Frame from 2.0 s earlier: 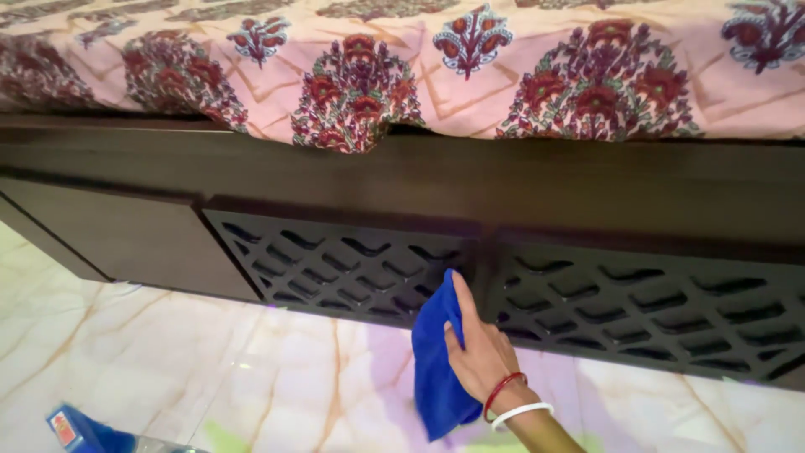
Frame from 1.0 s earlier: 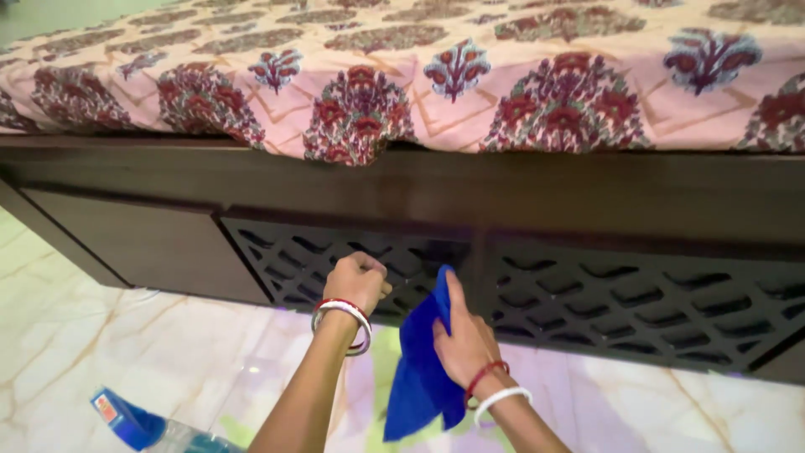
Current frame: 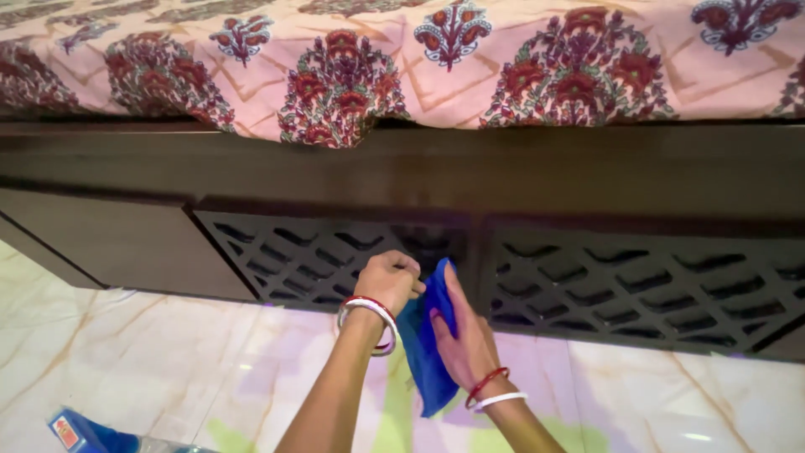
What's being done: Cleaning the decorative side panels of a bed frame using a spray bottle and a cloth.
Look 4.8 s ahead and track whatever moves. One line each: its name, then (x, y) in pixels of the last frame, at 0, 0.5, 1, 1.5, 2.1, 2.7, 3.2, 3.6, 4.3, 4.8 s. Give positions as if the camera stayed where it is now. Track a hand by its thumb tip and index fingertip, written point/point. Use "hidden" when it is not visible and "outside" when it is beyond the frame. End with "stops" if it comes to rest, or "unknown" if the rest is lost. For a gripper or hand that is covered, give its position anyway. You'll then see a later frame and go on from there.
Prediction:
blue cleaning cloth: (425, 340) (436, 348) (434, 357) (414, 343) (464, 361) (440, 367) (452, 368) (513, 370) (493, 377) (491, 378)
left hand: (408, 270)/(417, 268) (409, 264)/(416, 265) (399, 271)/(394, 277) (394, 279)/(390, 284) (394, 280)/(388, 275) (391, 283)/(384, 282) (400, 276)/(394, 273) (401, 275)/(395, 275) (396, 286)/(391, 284) (397, 290)/(391, 286)
right hand: (435, 311)/(451, 259) (443, 316)/(458, 258) (441, 336)/(447, 278) (420, 336)/(422, 277) (468, 342)/(455, 280) (440, 342)/(443, 282) (449, 337)/(445, 280) (464, 311)/(454, 273) (473, 334)/(455, 274) (475, 335)/(456, 274)

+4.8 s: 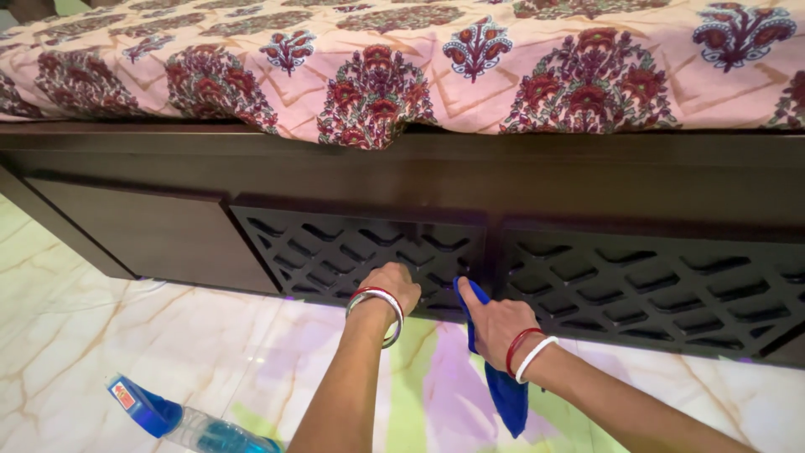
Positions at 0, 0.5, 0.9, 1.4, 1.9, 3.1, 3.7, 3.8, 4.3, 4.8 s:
blue cleaning cloth: (498, 375) (500, 372) (501, 374) (502, 373) (469, 341) (422, 343) (425, 355) stops
left hand: (411, 287)/(405, 285) (408, 298)/(401, 292) (410, 305)/(402, 297) (406, 306)/(403, 272) (395, 271)/(387, 254) (374, 254)/(372, 250) (380, 258)/(380, 254) (377, 262)/(379, 255) (376, 273)/(382, 267) (382, 270)/(387, 265)
right hand: (484, 334)/(467, 275) (487, 338)/(469, 275) (494, 335)/(471, 278) (494, 337)/(471, 278) (454, 303)/(427, 253) (414, 307)/(408, 251) (420, 317)/(421, 263) stops

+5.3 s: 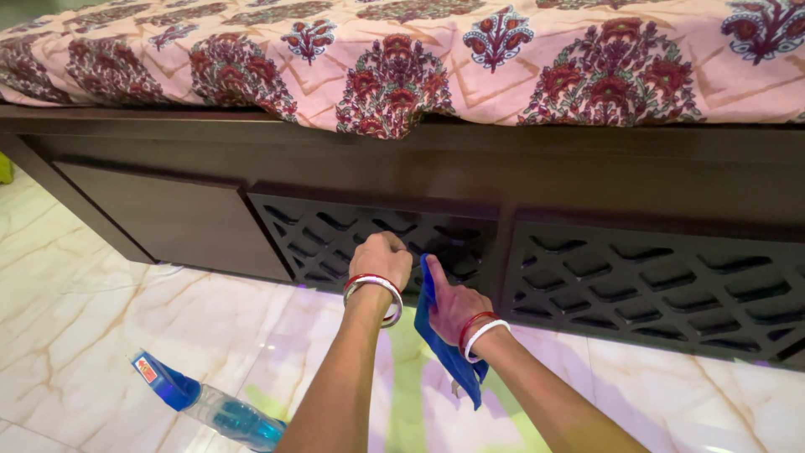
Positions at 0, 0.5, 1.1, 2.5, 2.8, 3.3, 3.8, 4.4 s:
blue cleaning cloth: (441, 345) (441, 345) (446, 344) (505, 359) (480, 354) (455, 318) (433, 334) (421, 332)
left hand: (398, 256)/(401, 252) (398, 257)/(401, 253) (399, 257)/(402, 253) (410, 272)/(417, 270) (402, 273)/(407, 270) (398, 272)/(407, 267) (385, 274)/(396, 275) (386, 272)/(393, 263)
right hand: (435, 308)/(435, 252) (433, 308)/(433, 252) (436, 307)/(432, 251) (497, 323)/(480, 298) (481, 327)/(464, 296) (460, 305)/(445, 270) (445, 325)/(430, 272) (435, 325)/(414, 277)

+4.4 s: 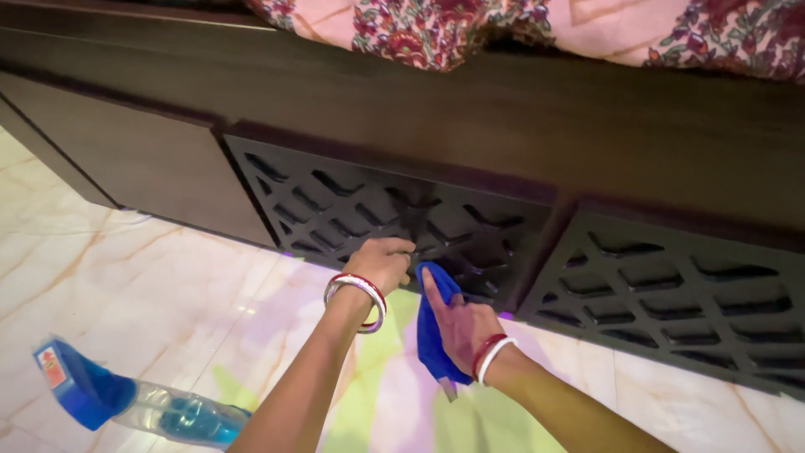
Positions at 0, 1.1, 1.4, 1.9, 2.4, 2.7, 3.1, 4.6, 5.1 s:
blue cleaning cloth: (435, 332) (458, 356) (446, 353) (514, 367) (433, 363) (414, 372) (420, 354) (474, 370) (480, 376)
left hand: (402, 258)/(410, 247) (401, 277)/(412, 251) (390, 277)/(412, 248) (389, 278)/(408, 245) (398, 293)/(412, 241) (400, 299)/(412, 244) (409, 300)/(414, 244) (448, 333)/(458, 320) (475, 321)/(480, 308)
right hand: (452, 325)/(433, 266) (443, 323)/(446, 270) (448, 319)/(445, 255) (497, 321)/(465, 264) (434, 328)/(451, 274) (426, 329)/(460, 273) (425, 315)/(457, 269) (498, 370)/(495, 341) (506, 372)/(509, 334)

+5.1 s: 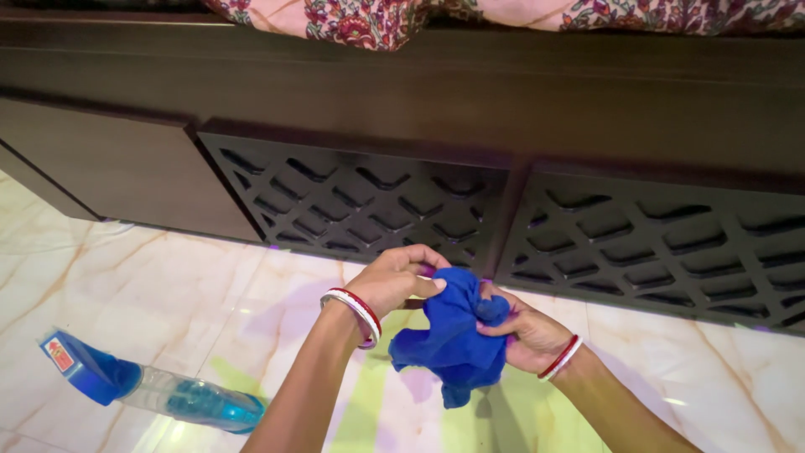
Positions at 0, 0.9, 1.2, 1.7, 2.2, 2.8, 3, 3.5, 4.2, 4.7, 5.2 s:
blue cleaning cloth: (453, 336) (460, 321) (449, 328) (434, 313) (452, 311) (433, 313) (436, 309) (463, 318) (466, 319) (450, 319) (473, 309)
left hand: (443, 285)/(447, 274) (415, 315)/(413, 315) (424, 305)/(419, 318) (436, 251)/(431, 242) (457, 261)/(447, 250) (475, 301)/(467, 272) (474, 300)/(467, 269) (473, 290)/(474, 272) (467, 286)/(458, 280) (453, 281)/(457, 265) (488, 266)/(487, 272)
right hand: (479, 331)/(479, 297) (529, 277)/(492, 287) (522, 288)/(507, 289) (454, 342)/(459, 326) (463, 331)/(463, 320) (474, 331)/(470, 315) (476, 326)/(474, 314) (473, 334)/(478, 323) (481, 326)/(474, 318) (475, 321)/(472, 317) (492, 317)/(487, 310)

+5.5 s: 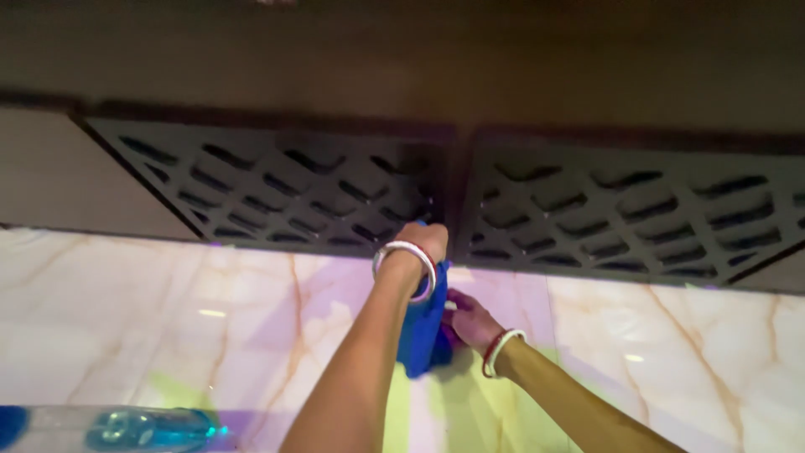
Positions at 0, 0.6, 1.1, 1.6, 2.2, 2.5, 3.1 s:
blue cleaning cloth: (423, 310) (397, 314) (372, 334) (380, 334) (398, 326) (397, 329) (405, 332)
left hand: (433, 237)/(427, 245) (370, 259)/(380, 263) (344, 248)/(376, 255) (348, 236)/(363, 245) (337, 224)/(366, 236) (347, 224)/(377, 227) (362, 244)/(388, 246)
right hand: (447, 311)/(435, 293) (438, 308)/(410, 266) (421, 318)/(425, 296) (431, 334)/(453, 316) (429, 337)/(448, 313) (428, 291)/(427, 305) (471, 263)/(460, 264)

